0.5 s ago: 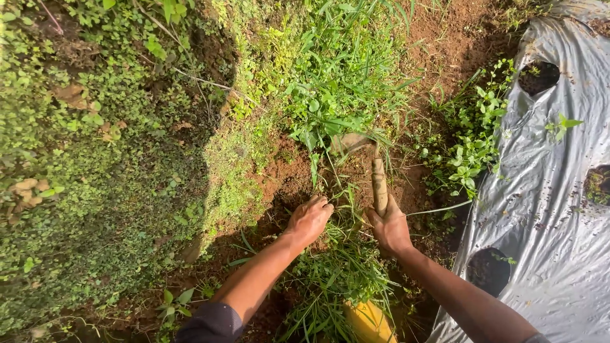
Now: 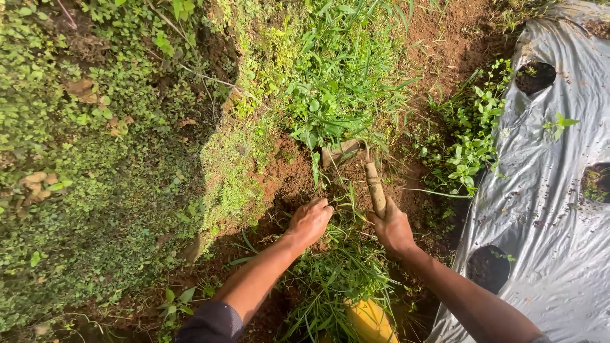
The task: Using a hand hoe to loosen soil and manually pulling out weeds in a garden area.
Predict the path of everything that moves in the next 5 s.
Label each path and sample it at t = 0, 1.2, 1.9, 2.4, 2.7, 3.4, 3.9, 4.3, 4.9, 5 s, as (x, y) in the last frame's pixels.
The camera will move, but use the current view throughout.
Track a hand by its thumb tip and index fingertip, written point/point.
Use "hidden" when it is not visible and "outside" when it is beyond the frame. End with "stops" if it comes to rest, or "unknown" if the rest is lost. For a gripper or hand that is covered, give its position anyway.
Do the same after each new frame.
hand hoe with wooden handle: (374, 180) (362, 194) (358, 200) (352, 195) (344, 188) (347, 197) (351, 230) (378, 228) (372, 240) (376, 233)
bunch of pulled green weeds: (341, 272) (340, 276) (337, 276) (337, 273) (337, 273) (336, 277) (338, 290) (344, 293) (341, 297) (342, 297)
left hand: (323, 213)/(325, 218) (325, 234)/(328, 239) (317, 216)/(312, 200) (298, 212)/(292, 194) (298, 213)/(293, 198) (298, 218)/(294, 204) (310, 240)/(306, 223) (326, 250)/(323, 235) (327, 246)/(321, 233) (326, 245)/(320, 232)
right hand: (364, 215)/(374, 204) (363, 235)/(369, 228) (357, 239)/(363, 225) (354, 235)/(364, 212) (349, 228)/(351, 203) (351, 234)/(353, 213) (363, 257)/(363, 246) (379, 264)/(384, 245) (378, 278)/(381, 265) (377, 268)/(382, 259)

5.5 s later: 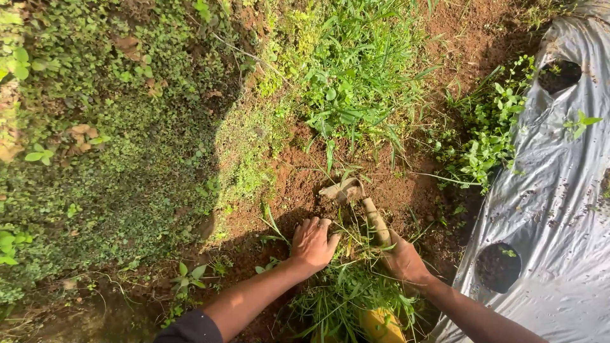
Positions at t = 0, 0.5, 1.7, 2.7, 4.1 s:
hand hoe with wooden handle: (374, 215) (362, 196) (411, 186) (414, 192) (414, 192)
bunch of pulled green weeds: (355, 287) (359, 286) (364, 276) (350, 292) (367, 268)
left hand: (336, 232)/(324, 222) (336, 234)/(326, 224) (334, 260)/(300, 233) (319, 292)/(288, 302) (358, 265)/(327, 251)
right hand: (377, 255)/(381, 235) (371, 233)/(370, 223) (401, 210)/(410, 208) (310, 268)/(313, 238) (362, 255)/(374, 227)

